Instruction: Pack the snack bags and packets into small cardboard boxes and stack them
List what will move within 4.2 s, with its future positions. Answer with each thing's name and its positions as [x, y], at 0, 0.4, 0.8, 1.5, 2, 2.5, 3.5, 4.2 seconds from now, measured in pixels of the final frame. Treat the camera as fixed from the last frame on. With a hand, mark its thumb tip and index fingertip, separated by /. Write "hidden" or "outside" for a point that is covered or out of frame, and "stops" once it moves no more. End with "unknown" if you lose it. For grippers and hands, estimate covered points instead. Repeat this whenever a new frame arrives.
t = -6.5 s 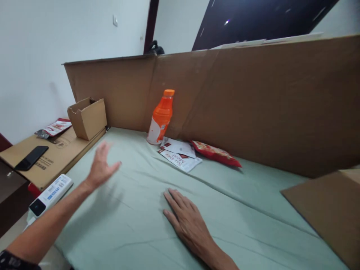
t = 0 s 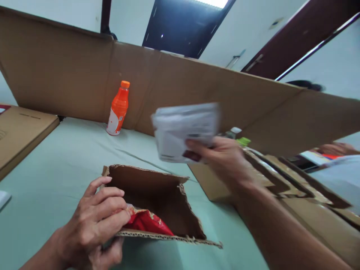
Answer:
small cardboard box: [155, 206] [153, 215] [148, 211] [143, 210] [144, 212] [134, 203] [296, 245] [296, 245]
red snack bag: [146, 222] [129, 218] [129, 218] hidden hidden hidden hidden hidden
bunch of white packets: [184, 133] [153, 168] [126, 198] [148, 206] hidden hidden hidden hidden
left hand: [113, 230]/[133, 221] [111, 224]/[115, 225] [110, 223]/[114, 223] [119, 222]/[116, 199] [114, 206]/[116, 189] [105, 203]/[111, 190] [165, 254]/[175, 229] outside

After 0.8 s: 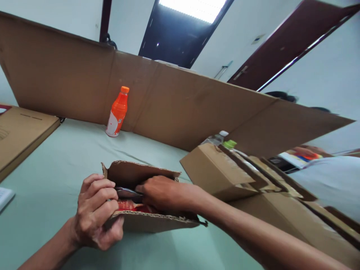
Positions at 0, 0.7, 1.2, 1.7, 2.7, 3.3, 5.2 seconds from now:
small cardboard box: [149, 204] [145, 204] [145, 205] [135, 198] [277, 236] stops
bunch of white packets: [128, 194] [140, 202] stops
left hand: [116, 212]/[121, 212] [125, 212]/[122, 192] [119, 199]/[120, 183] [110, 197]/[116, 186] [163, 247]/[172, 224] outside outside
right hand: [145, 201]/[141, 199] [183, 233]/[170, 200] [186, 227]/[171, 196] [159, 228]/[146, 189] [314, 261]/outside [190, 168]/[183, 167] [195, 175]/[185, 174]

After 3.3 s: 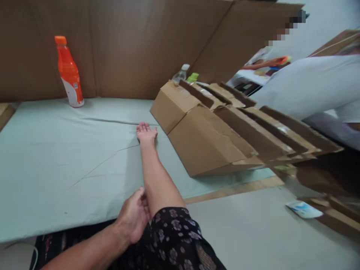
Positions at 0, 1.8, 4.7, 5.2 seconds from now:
small cardboard box: [209, 144] [209, 144] [102, 171] [102, 168]
bunch of white packets: [83, 153] [83, 153] [83, 153] [79, 162]
left hand: [147, 184]/[156, 190] [163, 222]/[155, 190] [70, 192]/[51, 154] [72, 190]/[49, 154]
right hand: [149, 117]/[146, 118] [152, 121]/[146, 123] [96, 154]/[76, 142] [94, 156]/[94, 163]

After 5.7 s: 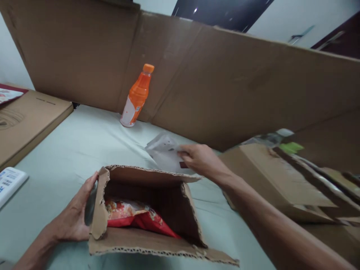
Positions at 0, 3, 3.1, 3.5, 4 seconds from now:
small cardboard box: [149, 214] [68, 85] stops
small cardboard box: [267, 178] [264, 174] [269, 176] [235, 207] [188, 261]
bunch of white packets: [168, 153] [145, 131] stops
right hand: [183, 150]/[183, 156] [276, 165]/[297, 158] [290, 165]/[304, 164] [280, 229]/[258, 218] outside/[198, 238]

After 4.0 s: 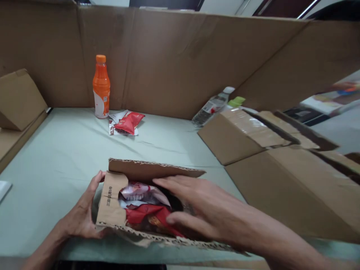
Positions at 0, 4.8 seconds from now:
right hand: [165, 210]/[151, 189] [168, 146]/[165, 140]

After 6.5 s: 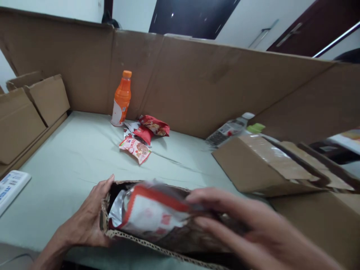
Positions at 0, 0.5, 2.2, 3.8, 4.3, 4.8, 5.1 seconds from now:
small cardboard box: [163, 229] [165, 219] [74, 109] stops
small cardboard box: [259, 165] [259, 165] [180, 249] [173, 234] [144, 215] [81, 167] [40, 136]
orange and white snack bag: [160, 214] [154, 139] [166, 147] stops
bunch of white packets: hidden hidden [191, 235] [135, 145] stops
red snack bag with white panel: hidden hidden [207, 268] [153, 237] [159, 109] [142, 124] [142, 124]
left hand: [120, 242]/[113, 178] [116, 243]/[108, 182] [154, 262]/[143, 175] outside/[129, 188] [97, 259]/[82, 182] unknown
right hand: [196, 212]/[185, 203] [182, 126]/[186, 125] outside/[240, 260] [183, 248]/[180, 262] [195, 107]/[193, 110] [157, 166]/[153, 166] [154, 171]/[150, 173]

